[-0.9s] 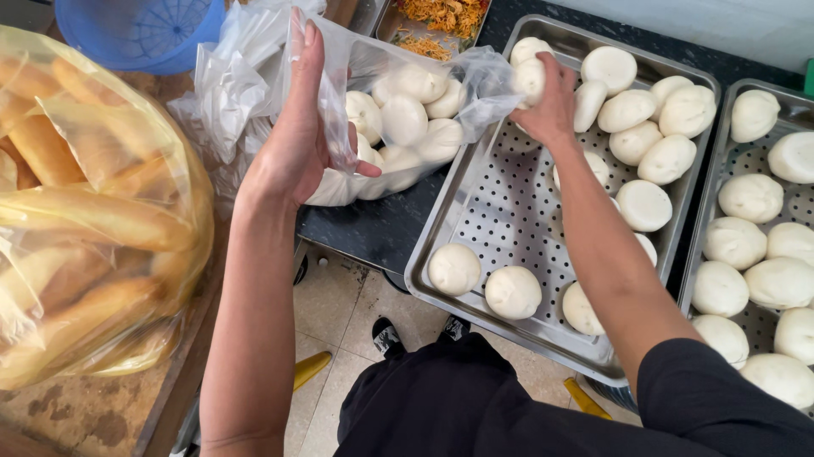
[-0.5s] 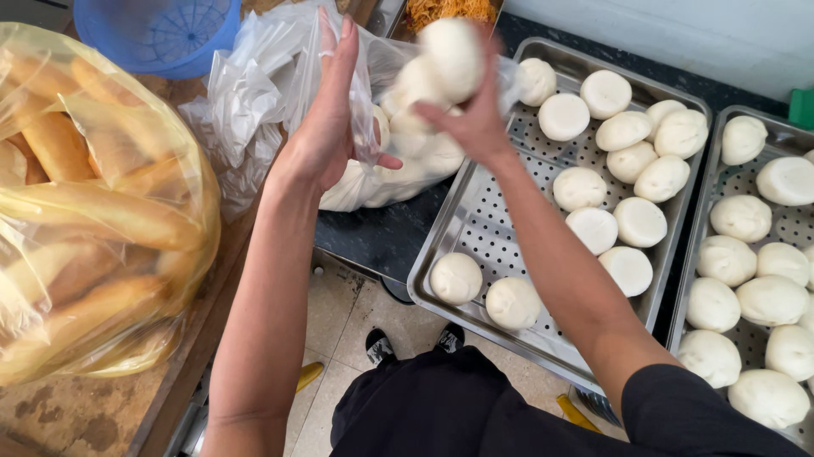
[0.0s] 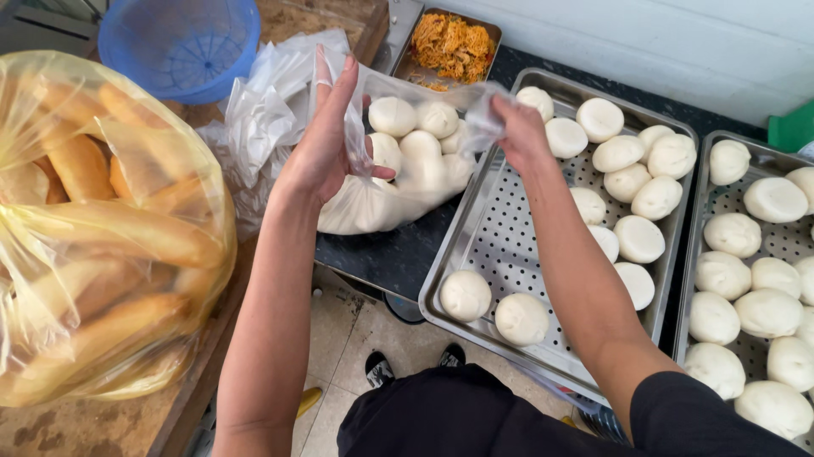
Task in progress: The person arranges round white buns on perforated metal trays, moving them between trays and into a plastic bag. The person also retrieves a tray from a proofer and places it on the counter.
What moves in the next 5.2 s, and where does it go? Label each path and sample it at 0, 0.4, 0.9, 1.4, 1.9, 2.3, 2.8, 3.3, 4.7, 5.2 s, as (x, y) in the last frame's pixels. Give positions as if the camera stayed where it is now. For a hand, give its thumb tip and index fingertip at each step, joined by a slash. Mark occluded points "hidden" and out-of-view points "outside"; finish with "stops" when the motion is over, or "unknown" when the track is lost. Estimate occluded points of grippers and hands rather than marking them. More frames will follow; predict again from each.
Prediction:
clear plastic bag of buns: (404, 155) (413, 123) (471, 131) (488, 127) (498, 127) (491, 122) (508, 117) (504, 133) (479, 132) (426, 163)
round white bun: (563, 137) (563, 137) (563, 137) (587, 150) (616, 66) (623, 44) (520, 70) hidden hidden hidden
round white bun: (534, 104) (534, 104) (534, 104) (547, 92) (560, 79) (571, 68) hidden hidden hidden hidden
round white bun: (599, 119) (599, 119) (599, 119) (599, 119) (599, 119) (599, 119) (599, 119) (599, 119) (585, 79) hidden
round white bun: (618, 154) (618, 154) (618, 154) (618, 154) (618, 154) (618, 154) (618, 154) (629, 148) (612, 72) hidden
left hand: (349, 65)/(316, 49) (310, 17)/(312, 16) (394, 55)/(356, 37) (387, 43)/(392, 60) (419, 60)/(421, 93) (430, 67)/(374, 53) (473, 7)/(456, 3) (465, 45)/(415, 20) (442, 49)/(382, 42) unknown

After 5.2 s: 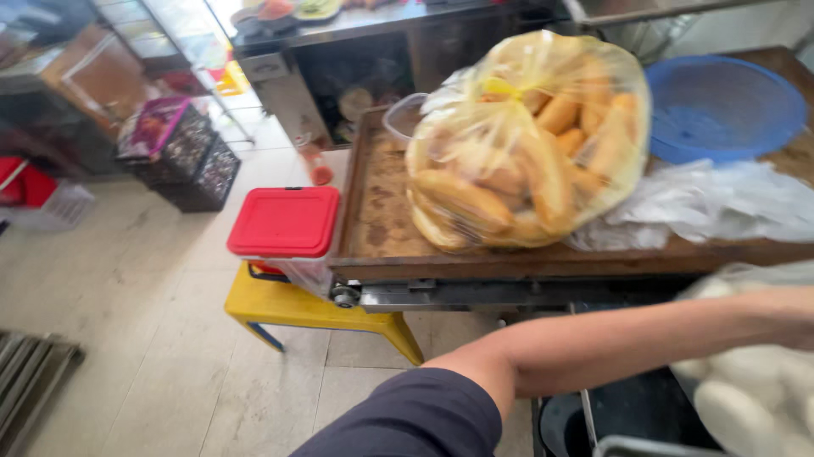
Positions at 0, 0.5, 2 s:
clear plastic bag of buns: (804, 389) (712, 343) outside
right hand: (726, 320)/(788, 291) (735, 229)/(756, 229) outside

